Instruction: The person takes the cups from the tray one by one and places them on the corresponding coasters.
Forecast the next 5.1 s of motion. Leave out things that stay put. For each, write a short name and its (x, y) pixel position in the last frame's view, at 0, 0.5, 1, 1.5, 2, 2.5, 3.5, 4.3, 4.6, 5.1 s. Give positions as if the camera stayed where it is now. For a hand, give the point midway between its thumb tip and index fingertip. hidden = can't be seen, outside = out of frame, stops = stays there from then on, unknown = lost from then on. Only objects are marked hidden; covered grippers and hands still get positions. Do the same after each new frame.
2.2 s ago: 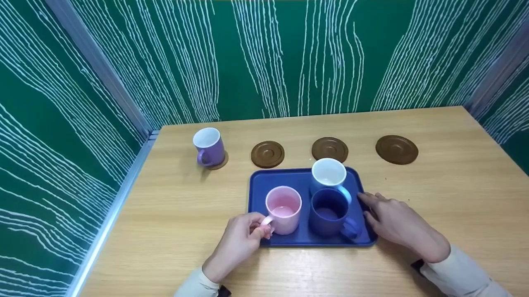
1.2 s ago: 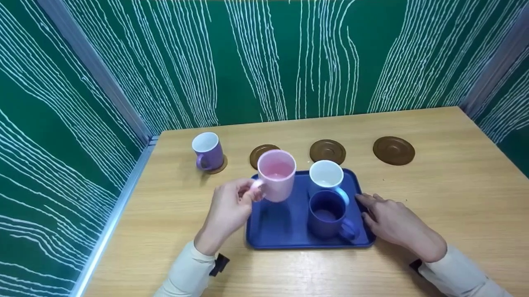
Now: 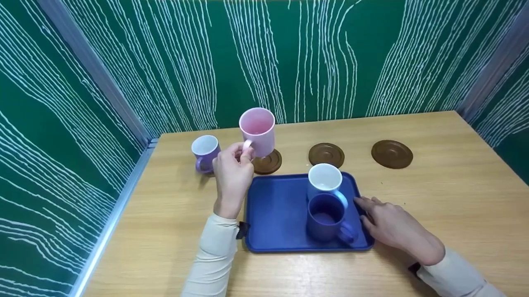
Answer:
pink mug: (258, 132) (257, 132) (256, 137) (258, 142) (260, 145) (263, 148) stops
left hand: (262, 146) (266, 145) (269, 150) (272, 154) (274, 155) (276, 157) (277, 160) (276, 161) (267, 152) (273, 156)

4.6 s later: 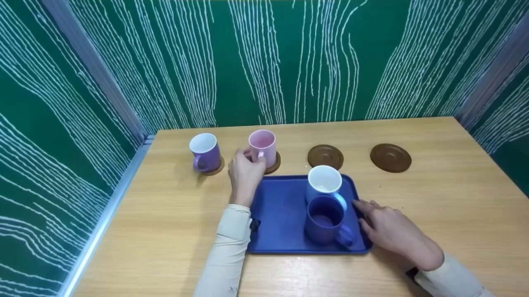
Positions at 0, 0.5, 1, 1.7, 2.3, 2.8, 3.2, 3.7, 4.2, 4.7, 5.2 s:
left hand: (267, 152) (272, 157) (265, 181) (263, 196) (261, 200) stops
right hand: (367, 208) (368, 208) (367, 208) (367, 207) (367, 208) (367, 208) (368, 201) (363, 198) (351, 198) (348, 203) (348, 205)

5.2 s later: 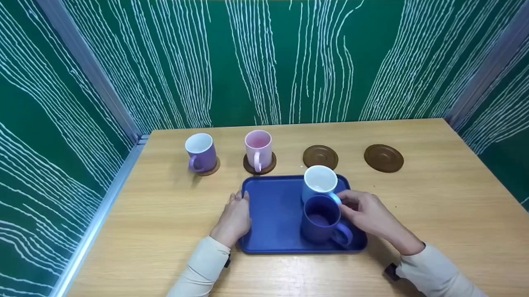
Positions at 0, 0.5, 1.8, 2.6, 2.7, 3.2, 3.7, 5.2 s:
light blue mug: (320, 184) (320, 184) (326, 177) (333, 145) (333, 141) (329, 138) (324, 144) (323, 147)
right hand: (343, 204) (346, 206) (352, 195) (353, 162) (351, 158) (343, 152) (336, 157) (332, 159)

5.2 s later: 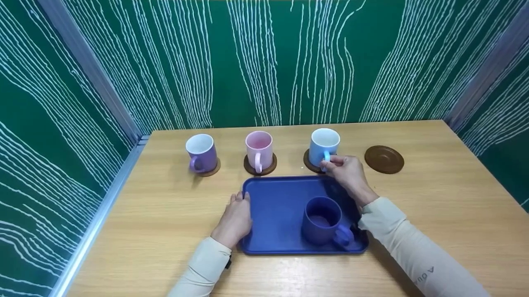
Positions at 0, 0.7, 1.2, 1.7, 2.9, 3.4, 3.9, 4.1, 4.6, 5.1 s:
dark blue mug: (322, 220) (322, 220) (322, 220) (322, 220) (322, 220) (321, 220) (321, 220) (321, 220) (321, 220) (320, 209)
right hand: (332, 160) (352, 154) (358, 157) (356, 172) (353, 234) (352, 239) (353, 240) (353, 241) (353, 239) (351, 227)

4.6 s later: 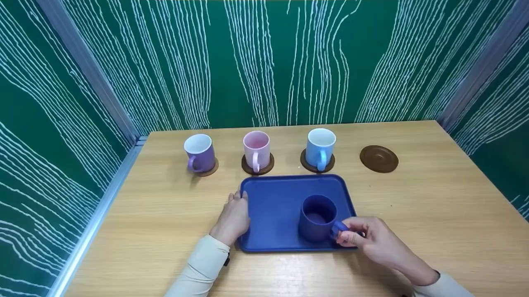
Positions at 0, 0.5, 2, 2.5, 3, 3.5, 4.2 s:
dark blue mug: (317, 218) (317, 207) (375, 124) (386, 125) (387, 134) (387, 142) (386, 146)
right hand: (349, 235) (347, 224) (392, 142) (401, 140) (399, 145) (399, 152) (396, 156)

